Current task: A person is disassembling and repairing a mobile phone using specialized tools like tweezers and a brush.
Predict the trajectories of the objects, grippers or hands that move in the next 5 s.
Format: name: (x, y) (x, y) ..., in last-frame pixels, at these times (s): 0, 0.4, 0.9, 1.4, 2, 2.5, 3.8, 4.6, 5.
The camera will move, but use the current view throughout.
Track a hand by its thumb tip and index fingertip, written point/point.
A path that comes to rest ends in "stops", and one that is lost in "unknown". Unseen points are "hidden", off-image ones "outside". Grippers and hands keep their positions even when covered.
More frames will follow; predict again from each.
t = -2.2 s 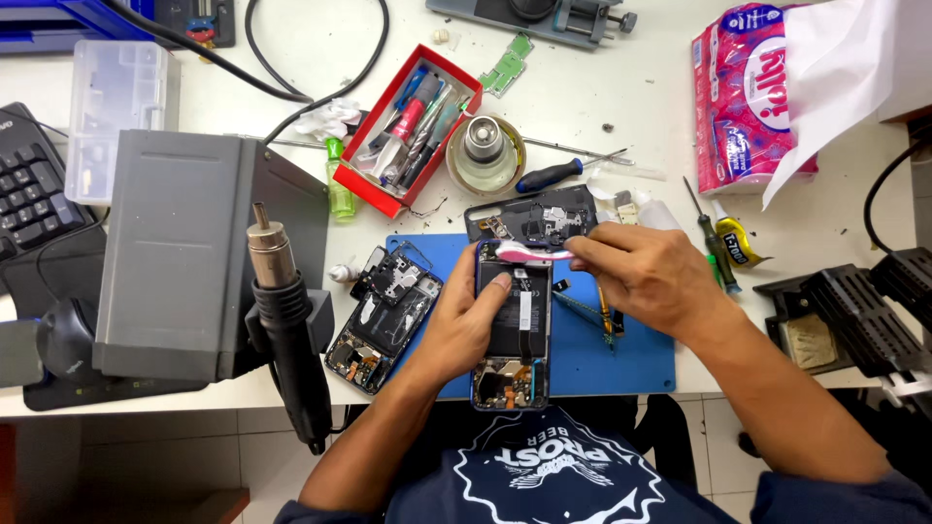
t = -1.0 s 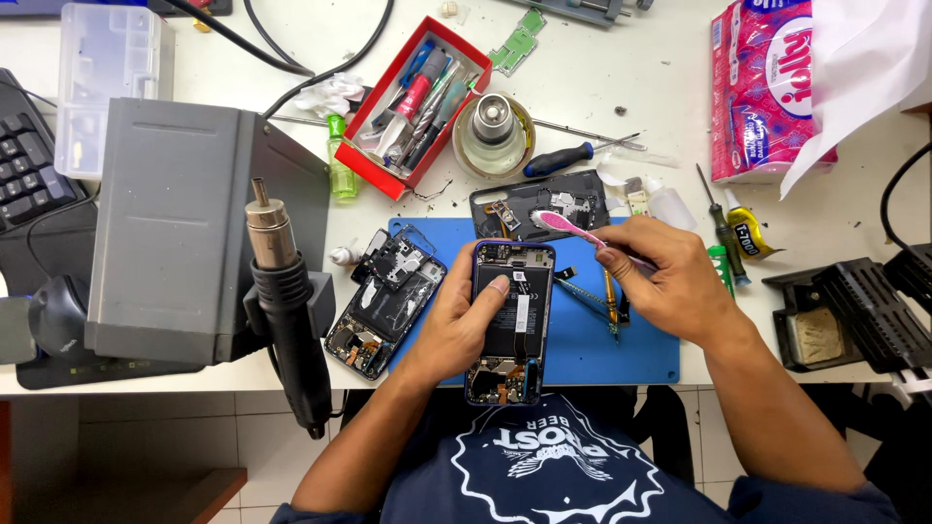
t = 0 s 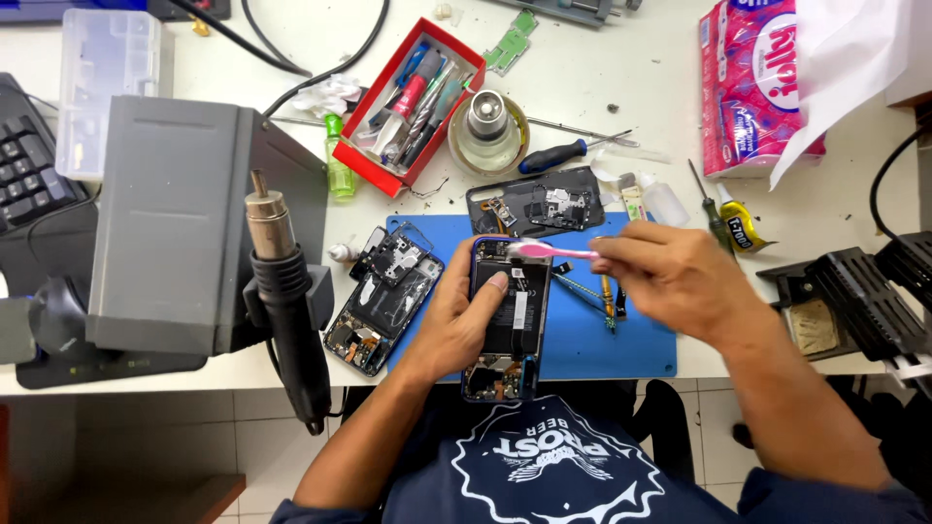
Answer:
opened phone with purple frame and battery: (505, 320) (498, 318) (504, 324) (501, 325) (494, 317) (487, 315) (490, 334) (513, 314) (501, 325)
pink and white toothbrush: (594, 256) (620, 243) (562, 261) (613, 233) (565, 250) (592, 244) (592, 259) (595, 231) (597, 237)
left hand: (499, 276)/(512, 240) (491, 276)/(498, 248) (498, 283)/(505, 261) (494, 288)/(508, 250) (489, 275)/(499, 241) (481, 273)/(489, 246) (484, 288)/(498, 255) (510, 275)/(517, 239) (500, 291)/(511, 256)
right hand: (601, 255)/(590, 257) (617, 254)/(614, 235) (570, 265)/(556, 250) (611, 235)/(607, 234) (573, 248)/(563, 250) (596, 250)/(588, 238) (600, 257)/(591, 261) (560, 259)/(555, 223) (604, 256)/(600, 236)

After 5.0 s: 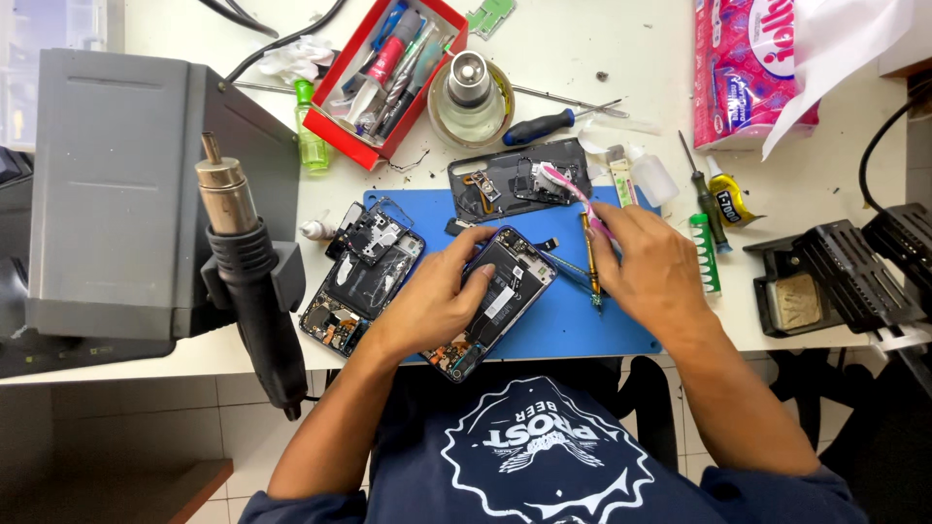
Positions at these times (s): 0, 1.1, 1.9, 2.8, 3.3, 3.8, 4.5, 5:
pink and white toothbrush: (588, 211) (595, 231) stops
green metal tweezers: (571, 271) (623, 232) (610, 258) (578, 217) (576, 211) (575, 213) (585, 210) (600, 218)
left hand: (488, 267)/(499, 231) (498, 277)/(509, 258) (521, 297)/(512, 257) (515, 319)/(516, 276) (518, 321)/(521, 279) (524, 321)/(524, 275) (530, 314)/(524, 272) (525, 308)/(524, 274)
right hand: (596, 231)/(592, 211) (612, 251)/(609, 241) (571, 262)/(576, 254) (547, 232)/(553, 224) (549, 225)/(554, 219) (549, 226)/(552, 220) (558, 219)/(563, 212) (573, 226)/(575, 217)

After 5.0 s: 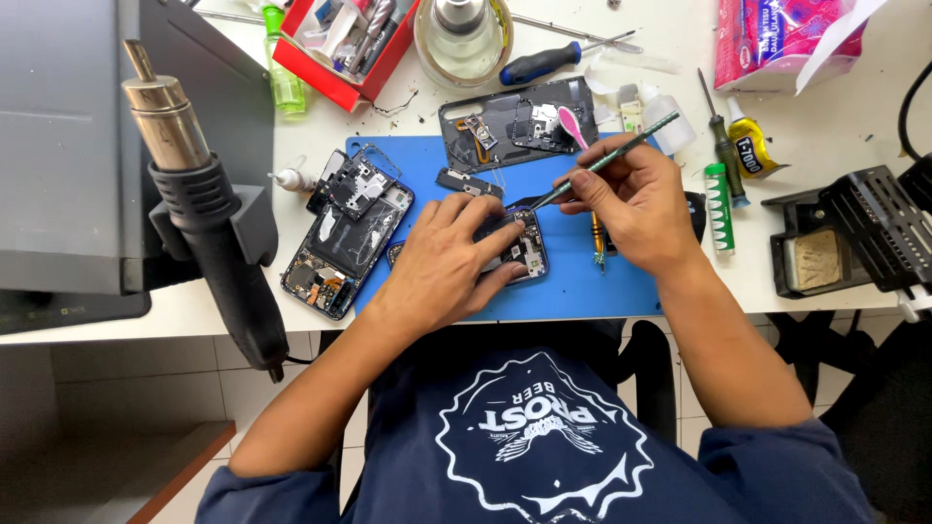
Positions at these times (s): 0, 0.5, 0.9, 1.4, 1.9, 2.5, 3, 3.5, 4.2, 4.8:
green metal tweezers: (604, 162) (621, 194) (601, 232) (595, 243) (591, 246) (590, 245) (597, 245) (614, 227) (602, 259) (598, 273)
left hand: (520, 264)/(519, 228) (508, 252)/(515, 223) (510, 246)/(516, 219) (511, 246)/(516, 220) (511, 246)/(517, 220) (512, 247)/(519, 222) (511, 245)/(517, 222) (514, 251)/(516, 222) (517, 286)/(516, 225) (517, 282)/(517, 218)
right hand: (574, 173)/(577, 164) (586, 196)/(589, 193) (566, 225)/(573, 223) (555, 234)/(567, 232) (554, 235)/(564, 235) (552, 235)/(562, 235) (558, 234)/(569, 234) (582, 221)/(592, 219) (565, 248)/(575, 239) (556, 255)/(567, 248)

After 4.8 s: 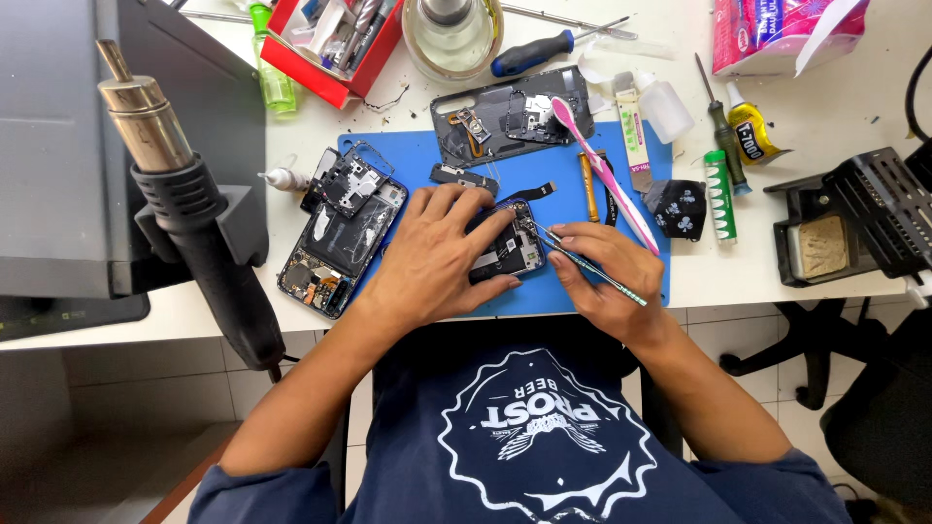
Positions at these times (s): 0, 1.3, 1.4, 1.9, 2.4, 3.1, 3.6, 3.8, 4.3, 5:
opened phone with purple frame and battery: (467, 252) (467, 252) (467, 252) (486, 252) (499, 165) (492, 233) (498, 261) (503, 257) (498, 254) (495, 257)
green metal tweezers: (593, 268) (601, 255) (609, 242) (597, 206) (620, 204) (679, 210) (663, 231) (651, 234) (617, 239) (544, 284)
left hand: (513, 279)/(510, 214) (507, 286)/(501, 198) (506, 287)/(503, 205) (521, 286)/(548, 218) (480, 216)/(429, 149) (457, 227)/(460, 183) (486, 232)/(511, 205) (495, 231)/(515, 210) (495, 230)/(503, 198) (409, 226)/(431, 192)
right hand: (550, 251)/(562, 244) (558, 244)/(572, 235) (577, 233)/(587, 223) (556, 225)/(565, 213) (582, 205)/(596, 196) (671, 216)/(661, 176) (644, 228)/(627, 210) (628, 233)/(616, 216) (584, 238)/(577, 226) (499, 291)/(495, 279)

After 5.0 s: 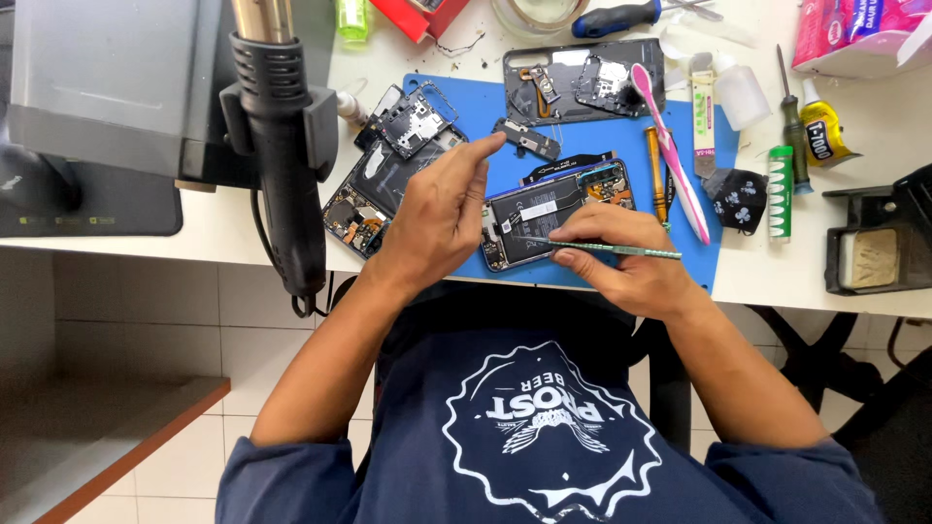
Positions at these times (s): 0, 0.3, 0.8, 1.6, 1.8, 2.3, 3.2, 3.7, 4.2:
green metal tweezers: (606, 247) (598, 260) (592, 251) (588, 236) stops
left hand: (480, 165)/(509, 132) (497, 197)/(523, 170) (491, 276)/(498, 206) (486, 258)/(499, 193) (485, 259)/(501, 196) (486, 257)/(499, 199) (486, 258)/(495, 216) (486, 256)/(488, 233) (488, 252)/(496, 241)

